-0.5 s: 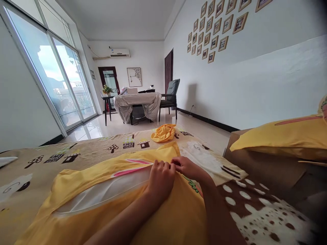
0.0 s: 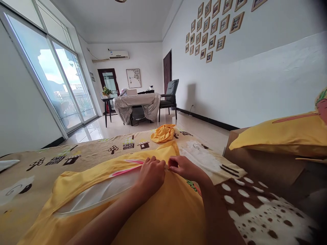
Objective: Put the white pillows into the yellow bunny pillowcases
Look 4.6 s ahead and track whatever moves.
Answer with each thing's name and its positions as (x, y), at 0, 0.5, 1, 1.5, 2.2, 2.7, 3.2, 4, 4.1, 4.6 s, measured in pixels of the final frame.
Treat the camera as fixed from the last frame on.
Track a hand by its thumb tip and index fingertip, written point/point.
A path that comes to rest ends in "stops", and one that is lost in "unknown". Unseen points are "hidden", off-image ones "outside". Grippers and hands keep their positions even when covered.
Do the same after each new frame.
pillow in yellow bunny pillowcase: (128, 201) (128, 200) (128, 201) (128, 202) (130, 201) (131, 202) (132, 203) stops
left hand: (162, 166)/(163, 172) (161, 168)/(161, 172) (153, 169)/(154, 174) (150, 169)/(152, 174) (149, 168)/(149, 174) (147, 170)/(149, 177) (153, 175)/(154, 181) (150, 177)/(151, 182) (152, 175)/(153, 181) (152, 171)/(151, 177)
right hand: (170, 168)/(171, 170) (167, 172)/(170, 171) (167, 174)/(171, 171) (161, 172)/(158, 170) (158, 171)/(158, 175) (161, 173)/(157, 176) (165, 173)/(164, 177) (163, 172)/(163, 177) stops

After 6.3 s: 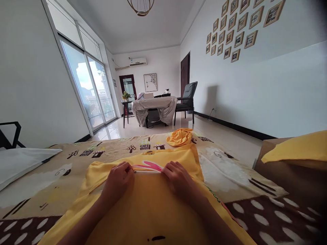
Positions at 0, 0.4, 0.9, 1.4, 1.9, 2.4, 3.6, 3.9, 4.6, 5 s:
pillow in yellow bunny pillowcase: (150, 201) (146, 201) (128, 206) (124, 194) (124, 191) (122, 192) (120, 201) (123, 200) stops
left hand: (131, 170)/(132, 176) (121, 172)/(121, 179) (121, 172)/(122, 179) (116, 176)/(117, 184) (105, 174)/(103, 183) (94, 181)/(94, 189) (92, 186)/(90, 192) (94, 185)/(91, 192) (86, 187)/(81, 195) (84, 190)/(76, 195)
right hand: (166, 174)/(163, 177) (163, 174)/(161, 179) (133, 177)/(130, 178) (127, 176)/(125, 181) (128, 175)/(126, 180) (127, 176)/(126, 182) (102, 188)/(100, 191) stops

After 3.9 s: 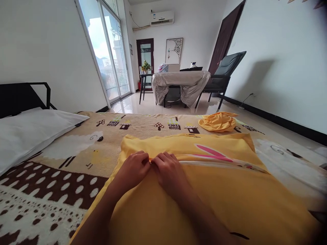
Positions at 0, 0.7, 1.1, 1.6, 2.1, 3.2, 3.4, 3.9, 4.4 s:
left hand: (147, 161)/(146, 169) (137, 162)/(134, 169) (134, 163)/(128, 168) (129, 161)/(126, 166) (132, 164)/(129, 169) (132, 164)/(131, 168) (131, 163)/(132, 165) (134, 164)/(137, 169) (131, 163)/(134, 167)
right hand: (155, 165)/(152, 167) (155, 165)/(153, 168) (154, 164)/(153, 168) (153, 164)/(153, 168) (153, 164)/(153, 168) (154, 166)/(152, 167) (156, 164)/(152, 156) (159, 167)/(156, 167) (183, 166)/(177, 165)

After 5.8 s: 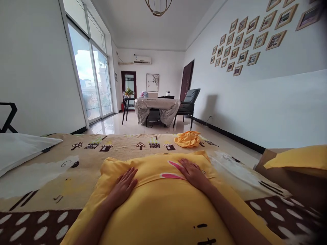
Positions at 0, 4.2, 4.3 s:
right hand: (180, 168)/(178, 162) (251, 214)/(248, 222) (250, 211)/(242, 205)

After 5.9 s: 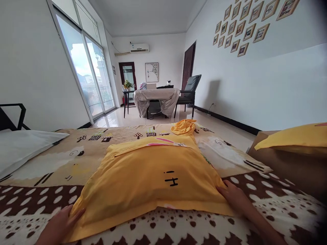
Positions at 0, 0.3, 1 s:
pillow in yellow bunny pillowcase: (152, 172) (152, 172) (154, 188)
right hand: (218, 185)/(219, 188) (233, 181)/(242, 193) (205, 161)/(206, 153)

